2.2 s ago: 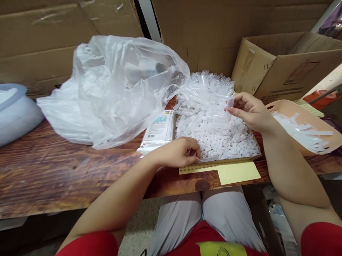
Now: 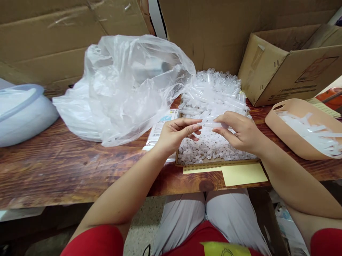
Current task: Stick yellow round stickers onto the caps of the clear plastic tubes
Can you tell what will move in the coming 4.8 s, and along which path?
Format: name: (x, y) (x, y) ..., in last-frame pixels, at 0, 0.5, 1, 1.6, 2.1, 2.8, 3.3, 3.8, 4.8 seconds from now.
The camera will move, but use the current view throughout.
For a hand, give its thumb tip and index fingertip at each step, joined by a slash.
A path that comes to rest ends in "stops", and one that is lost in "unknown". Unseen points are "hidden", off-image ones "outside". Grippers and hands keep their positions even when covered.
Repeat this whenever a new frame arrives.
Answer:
clear plastic tube: (208, 126) (208, 131) (214, 133) (204, 125) (193, 126) (191, 124) (201, 133) (207, 132) (206, 133)
small white tube cap: hidden hidden hidden hidden hidden (249, 135) (229, 119) (222, 127) (215, 130)
left hand: (201, 128)/(201, 123) (205, 134)/(204, 130) (206, 137)/(207, 132) (203, 130)/(203, 126) (194, 115)/(195, 120) (201, 121)/(194, 122) (210, 135)/(203, 136) (209, 136)/(204, 135) (206, 140)/(201, 137)
right hand: (214, 130)/(214, 128) (211, 134)/(213, 135) (210, 133)/(217, 137) (207, 126)/(210, 129) (249, 135)/(253, 134) (251, 140)/(248, 137) (226, 124)/(228, 118) (213, 135)/(215, 127) (210, 133)/(215, 134)

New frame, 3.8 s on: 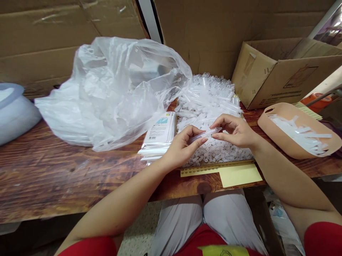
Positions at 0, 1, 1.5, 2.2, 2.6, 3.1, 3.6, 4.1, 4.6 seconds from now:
clear plastic tube: (205, 134) (203, 136) (202, 138) (203, 136) (202, 134) (200, 136) (228, 103) hidden hidden
small white tube cap: (219, 129) (212, 132) hidden hidden hidden hidden hidden hidden hidden
left hand: (206, 139)/(202, 137) (204, 142)/(198, 139) (204, 142)/(199, 140) (199, 141)/(199, 148) (198, 131)/(197, 144) (194, 131)/(192, 139) (201, 154)/(201, 152) (199, 151)/(205, 152) (200, 148)/(206, 147)
right hand: (211, 138)/(213, 130) (208, 135)/(212, 136) (206, 139)/(210, 140) (203, 133)/(212, 143) (204, 136)/(207, 138) (204, 133)/(212, 141) (231, 104)/(231, 104) (229, 117)/(230, 118) (230, 136)/(231, 134)

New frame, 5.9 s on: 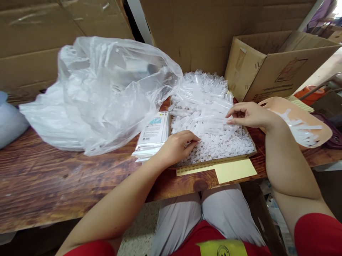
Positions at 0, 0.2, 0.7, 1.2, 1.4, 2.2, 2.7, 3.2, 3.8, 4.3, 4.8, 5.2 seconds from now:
clear plastic tube: hidden hidden (195, 122) (207, 110) (217, 101) hidden hidden hidden hidden hidden hidden hidden
left hand: (195, 142)/(199, 143) (192, 135)/(194, 134) (186, 134)/(185, 129) (181, 130)/(180, 127) (177, 133)/(174, 133) (175, 148)/(173, 140) (167, 131)/(167, 127) (169, 126)/(169, 120) (171, 126)/(170, 117) (172, 126)/(171, 119) (154, 117)/(155, 113) (164, 123)/(160, 113)
right hand: (228, 125)/(228, 122) (214, 122)/(212, 119) (202, 128)/(198, 130) (214, 106)/(215, 104) (219, 101)/(224, 99) (211, 115)/(211, 113) (211, 114)/(211, 114) (210, 116)/(210, 117) (209, 118)/(209, 119) stops

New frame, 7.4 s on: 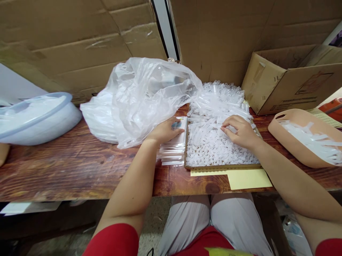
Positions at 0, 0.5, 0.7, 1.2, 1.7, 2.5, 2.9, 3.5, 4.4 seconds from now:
left hand: (183, 130)/(181, 121) (183, 129)/(180, 121) (183, 130)/(180, 121) (183, 129)/(180, 121) (183, 129)/(180, 121) (187, 124)/(185, 119) (216, 151)/(212, 152) stops
right hand: (223, 128)/(223, 130) (223, 128)/(223, 130) (223, 128)/(223, 130) (223, 129)/(223, 130) (222, 131)/(222, 130) (227, 124)/(228, 124) (227, 123)/(227, 125) (224, 127)/(225, 131) (223, 128)/(224, 132)

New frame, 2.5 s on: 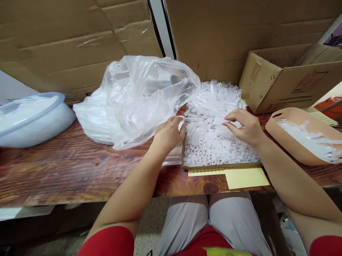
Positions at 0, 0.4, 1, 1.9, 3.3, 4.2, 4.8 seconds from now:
left hand: (184, 124)/(182, 119) (213, 151)/(210, 152) (212, 151)/(209, 153) (212, 150)/(209, 151) stops
right hand: (224, 123)/(225, 123) (224, 122)/(224, 125) (221, 126)/(222, 130) (220, 128)/(221, 131) (219, 130)/(221, 134) (218, 132)/(220, 135) (218, 134)/(220, 137)

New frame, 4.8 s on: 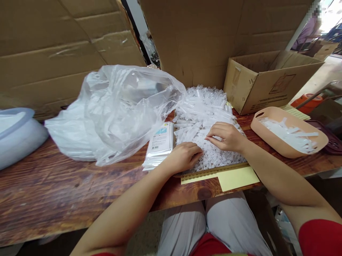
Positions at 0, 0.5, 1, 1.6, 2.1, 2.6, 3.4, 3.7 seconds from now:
left hand: (202, 154)/(201, 155) (201, 154)/(202, 155) (201, 155)/(202, 155) (202, 154)/(202, 155) (200, 150)/(201, 148) (201, 153)/(202, 152) stops
right hand: (207, 138)/(209, 141) (209, 148)/(211, 149) (210, 152)/(210, 153) (206, 140)/(202, 139) (203, 148)/(204, 148) (204, 152)/(205, 152) stops

